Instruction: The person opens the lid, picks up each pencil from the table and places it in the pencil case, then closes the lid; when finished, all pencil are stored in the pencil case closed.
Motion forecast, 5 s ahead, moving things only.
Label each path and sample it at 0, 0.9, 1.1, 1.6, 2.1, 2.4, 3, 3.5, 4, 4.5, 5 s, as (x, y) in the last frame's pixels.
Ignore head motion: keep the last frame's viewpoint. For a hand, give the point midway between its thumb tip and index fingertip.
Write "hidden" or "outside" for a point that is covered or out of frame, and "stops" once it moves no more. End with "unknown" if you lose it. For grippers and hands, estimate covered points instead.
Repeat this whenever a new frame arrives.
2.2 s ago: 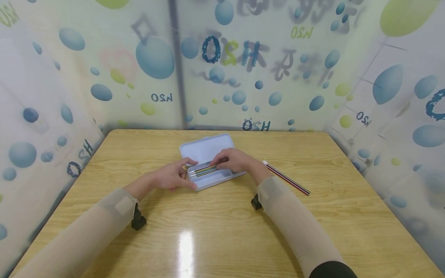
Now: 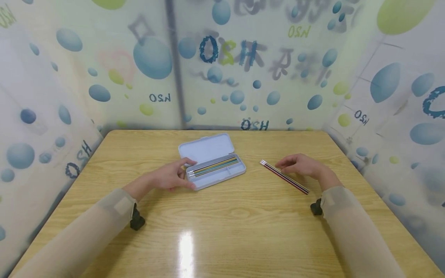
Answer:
yellow pencil: (286, 176) (286, 173) (287, 172) (288, 163) (281, 158) (273, 157) (245, 158) (222, 162) (213, 165) stops
right hand: (275, 169) (276, 168) (276, 168) (278, 161) (269, 155) (260, 156) (235, 159) (217, 162) (208, 165) (206, 166) (215, 161)

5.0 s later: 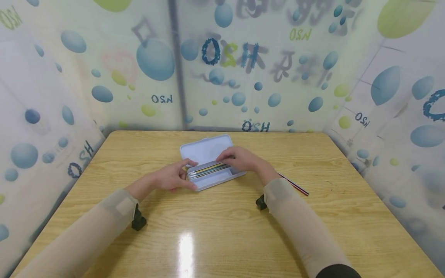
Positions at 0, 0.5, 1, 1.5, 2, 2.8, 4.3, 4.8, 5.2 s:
dark blue pencil: (289, 181) (289, 181) (289, 181) (289, 181) (286, 178) (292, 176) (283, 161) (267, 158) (252, 158)
right hand: (216, 162) (241, 159) (264, 165) (277, 172) (278, 173) (282, 172) (275, 160) (259, 158) (245, 158)

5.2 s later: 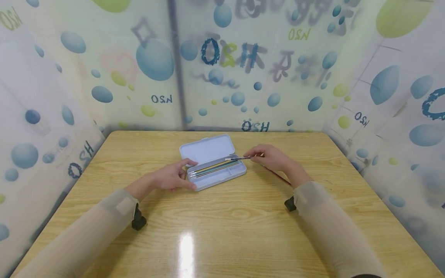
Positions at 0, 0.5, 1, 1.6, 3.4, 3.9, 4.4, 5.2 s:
dark blue pencil: (251, 158) (227, 162) (215, 167) stops
right hand: (244, 157) (226, 162) (214, 167) (210, 169) (260, 167) (271, 174) (273, 177) (275, 174)

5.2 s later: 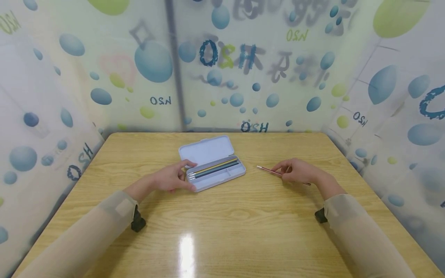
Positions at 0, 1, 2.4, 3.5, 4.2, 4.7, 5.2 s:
red pencil: (284, 175) (261, 159) (212, 168) (217, 168) stops
left hand: (192, 176) (193, 176) (193, 176) (191, 173) (177, 149) (180, 149) (185, 146)
right hand: (274, 175) (255, 160) (209, 169) (228, 156) (230, 145) (228, 142) (234, 138)

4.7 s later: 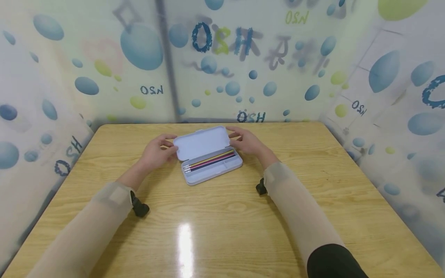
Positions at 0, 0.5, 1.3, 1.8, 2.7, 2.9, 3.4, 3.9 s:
light blue pencil case: (208, 155) (211, 156) (215, 159) (216, 161) (216, 170) stops
left hand: (173, 142) (179, 139) (184, 139) (183, 144) (186, 161) (187, 163) (188, 168) (188, 169)
right hand: (224, 134) (230, 130) (238, 136) (240, 141) (241, 157) (240, 160) (238, 166) (238, 167)

